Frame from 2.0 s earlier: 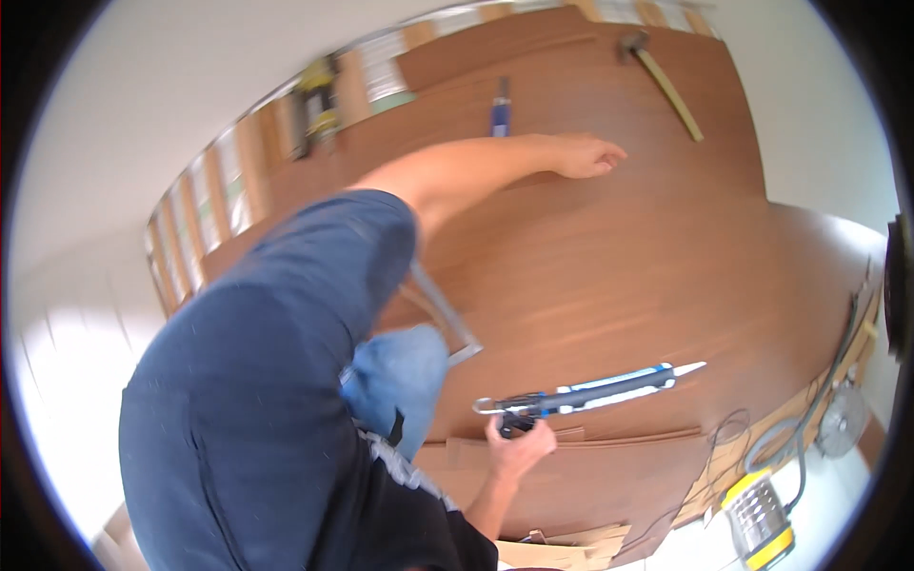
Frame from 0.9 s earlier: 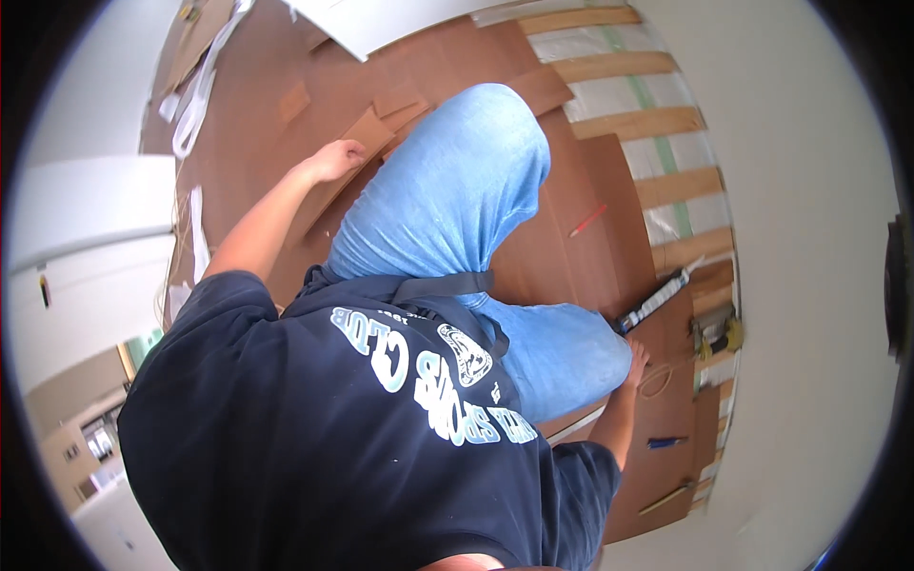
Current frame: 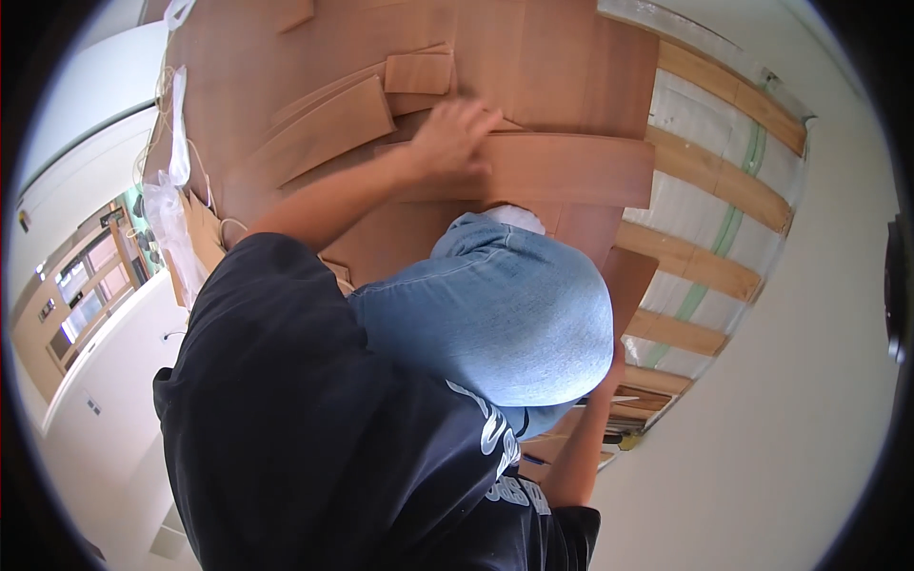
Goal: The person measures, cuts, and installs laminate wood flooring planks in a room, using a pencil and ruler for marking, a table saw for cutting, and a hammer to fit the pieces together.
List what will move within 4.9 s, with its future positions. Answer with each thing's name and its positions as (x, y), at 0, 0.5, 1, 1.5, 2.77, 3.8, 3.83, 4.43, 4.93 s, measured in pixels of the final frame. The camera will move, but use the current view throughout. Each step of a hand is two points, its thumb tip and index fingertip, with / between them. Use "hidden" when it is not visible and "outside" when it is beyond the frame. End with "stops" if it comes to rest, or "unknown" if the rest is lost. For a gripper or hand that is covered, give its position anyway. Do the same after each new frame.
small laminate offcut: (506, 124) (506, 124) (507, 125) (581, 39) (633, 19) (682, 36) (682, 35) (674, 26) (665, 31)
left hand: (478, 163)/(492, 108) (510, 198)/(535, 155) (482, 129)/(514, 103) (571, 48)/(564, 42) (618, 11)/(591, 0) (670, 28)/(648, 17) (667, 24)/(646, 11) (689, 67)/(698, 44) (674, 68)/(677, 29)
right hand: (600, 343)/(607, 339) (606, 336)/(621, 331) (602, 373)/(616, 368) (606, 375)/(614, 372) (599, 375)/(599, 371) stops

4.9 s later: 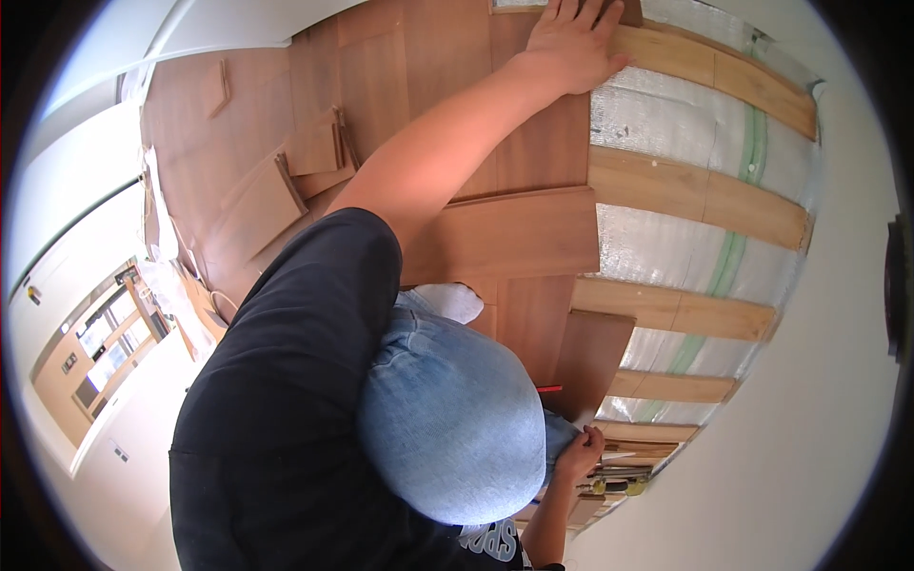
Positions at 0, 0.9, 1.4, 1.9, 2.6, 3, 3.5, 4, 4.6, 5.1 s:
small laminate offcut: (597, 9) (543, 5) outside outside outside outside (531, 5) hidden hidden hidden
long laminate plank: (486, 238) (486, 238) (486, 238) (486, 238) (486, 238) (486, 238) (486, 238) (503, 219) (422, 143) (391, 127)
red pencil: (548, 390) (548, 390) (548, 390) (548, 390) (548, 390) (548, 390) (548, 390) (541, 389) (576, 361) (576, 402)
left hand: (623, 57)/(614, 2) (604, 58)/(602, 17) (596, 59)/(591, 13) (517, 33)/outside (593, 26)/outside (592, 46)/(590, 10) (503, 101)/(503, 51) (469, 270)/(492, 222) (384, 211)/(405, 160) (367, 178)/(372, 124)
right hand: (587, 436)/(586, 431) (587, 437)/(586, 431) (588, 438)/(588, 433) (588, 434)/(587, 429) (588, 433)/(587, 430) (588, 428)/(587, 424) (585, 419)/(584, 420) (537, 376)/(549, 385) (574, 368)/(578, 365) unknown

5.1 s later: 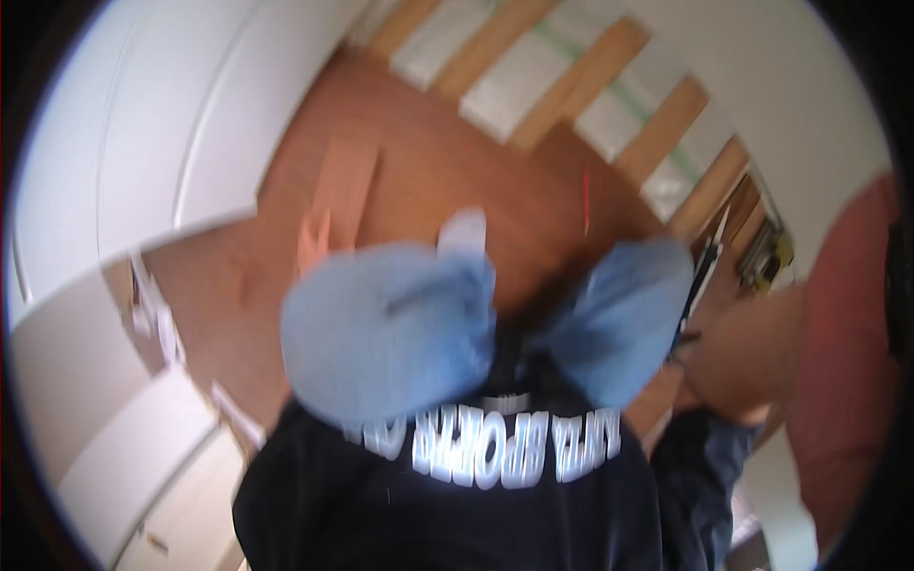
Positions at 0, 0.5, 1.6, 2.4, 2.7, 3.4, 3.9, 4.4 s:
claw hammer: (773, 407) (773, 407) (773, 407) (773, 407) (773, 407) (773, 407) (762, 404) (704, 436)
left hand: (348, 238)/(325, 206) (345, 192)/(334, 161) (719, 351)/(733, 343) (726, 348)/(739, 343) (730, 346)/(742, 343) (732, 345)/(738, 352) (732, 346)/(737, 352) (740, 349)/(746, 353)

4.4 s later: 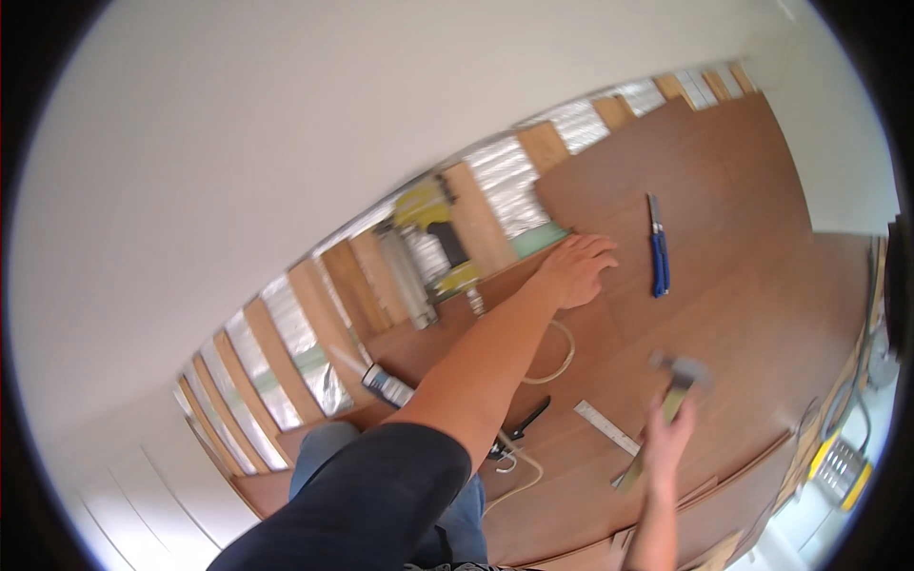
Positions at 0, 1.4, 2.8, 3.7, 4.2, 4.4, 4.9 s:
long laminate plank: hidden (299, 534) (299, 534) (299, 534) (321, 535) (302, 532) (288, 477)
claw hammer: (661, 418) (220, 452) (228, 429) (238, 392) (235, 397) stops
left hand: (590, 276)/(606, 262) (255, 482)/(247, 488) (262, 489)/(251, 494) (270, 499)/(259, 501) (359, 560)/(327, 558) (341, 562)/(309, 552) (288, 504)/(264, 484)
right hand: (654, 396)/(661, 397) (222, 458)/(214, 443) (225, 432)/(221, 413) (241, 387)/(226, 379) (249, 397)/(232, 385) (268, 442)/(252, 430) (294, 447)/(293, 426)

